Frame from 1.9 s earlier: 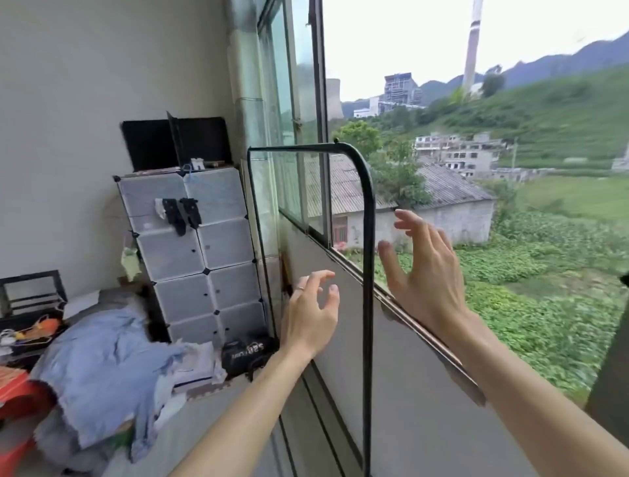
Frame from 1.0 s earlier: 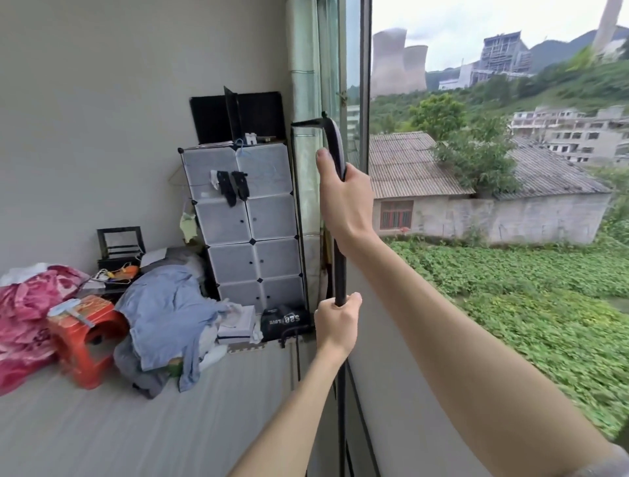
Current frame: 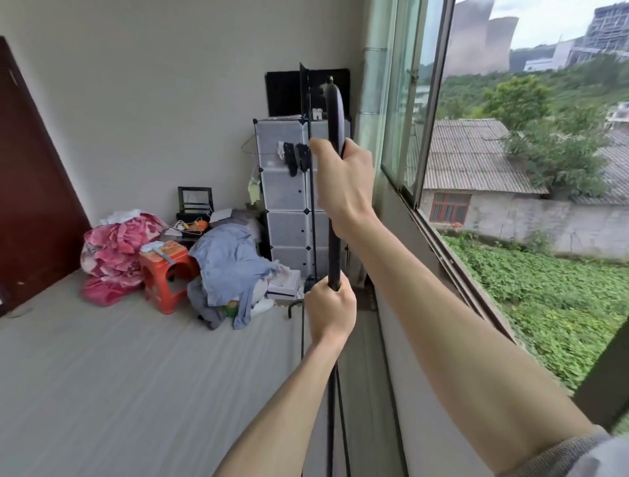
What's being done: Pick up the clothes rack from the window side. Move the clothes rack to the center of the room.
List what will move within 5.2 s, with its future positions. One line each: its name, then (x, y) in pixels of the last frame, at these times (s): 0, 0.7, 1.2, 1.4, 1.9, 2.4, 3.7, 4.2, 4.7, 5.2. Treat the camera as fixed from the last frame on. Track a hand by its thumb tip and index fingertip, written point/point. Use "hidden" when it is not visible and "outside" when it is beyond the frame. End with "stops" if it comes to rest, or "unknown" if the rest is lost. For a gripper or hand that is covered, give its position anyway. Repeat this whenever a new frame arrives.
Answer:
black metal clothes rack: (334, 261) (277, 270) (233, 277) (212, 281) (154, 274) (79, 288) outside outside outside outside
left hand: (339, 270)/(342, 302) (285, 278)/(295, 310) (236, 284)/(253, 311) (216, 284)/(232, 314) (161, 280)/(176, 308) (108, 308)/(113, 334) (10, 236)/(24, 246) outside outside outside
right hand: (318, 148)/(335, 163) (243, 152)/(261, 166) (182, 154)/(206, 171) (152, 157)/(180, 175) (76, 156)/(102, 172) outside/(5, 164) outside outside outside outside

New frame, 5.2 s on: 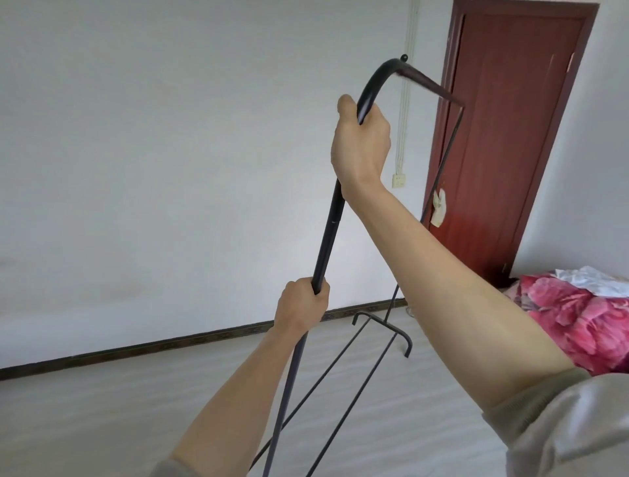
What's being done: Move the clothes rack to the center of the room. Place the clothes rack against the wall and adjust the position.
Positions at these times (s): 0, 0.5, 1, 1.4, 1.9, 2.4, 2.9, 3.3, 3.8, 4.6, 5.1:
black metal clothes rack: (323, 256) (240, 209) (209, 187) (198, 184) (201, 179) (208, 176) (206, 191) (209, 203) (210, 203) (225, 200) (228, 204)
left hand: (323, 279)/(316, 304) (248, 232)/(244, 250) (219, 207)/(212, 208) (209, 201)/(202, 203) (210, 195)/(205, 196) (217, 190)/(212, 191) (214, 202)/(213, 206) (211, 216)/(215, 217) (213, 216)/(216, 216) (228, 215)/(229, 214) (229, 218)/(231, 219)
right hand: (346, 105)/(355, 128) (237, 106)/(243, 123) (197, 116)/(203, 125) (186, 129)/(190, 135) (189, 131)/(193, 136) (198, 133)/(201, 136) (203, 160)/(204, 166) (209, 178)/(210, 179) (212, 175)/(208, 180) (225, 176)/(221, 179) (225, 178)/(229, 186)

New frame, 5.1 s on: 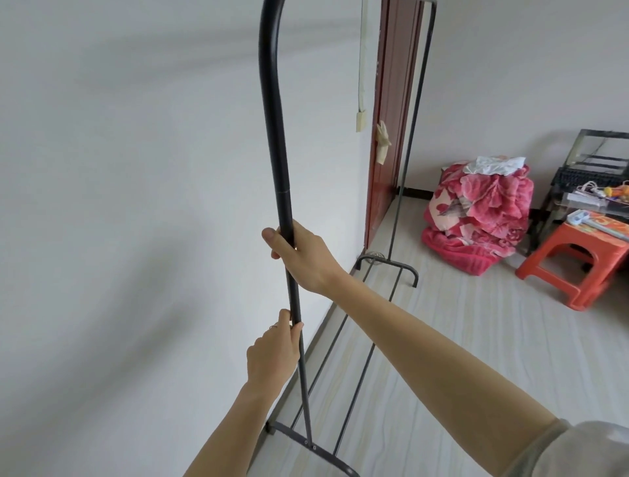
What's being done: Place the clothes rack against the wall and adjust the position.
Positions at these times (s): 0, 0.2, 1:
black metal clothes rack: (294, 295) (298, 293) (306, 282)
left hand: (298, 321)/(289, 319) (299, 313)/(289, 312) (241, 142)/(244, 151)
right hand: (269, 229)/(281, 247) (271, 227)/(284, 241) (278, 244)/(286, 249)

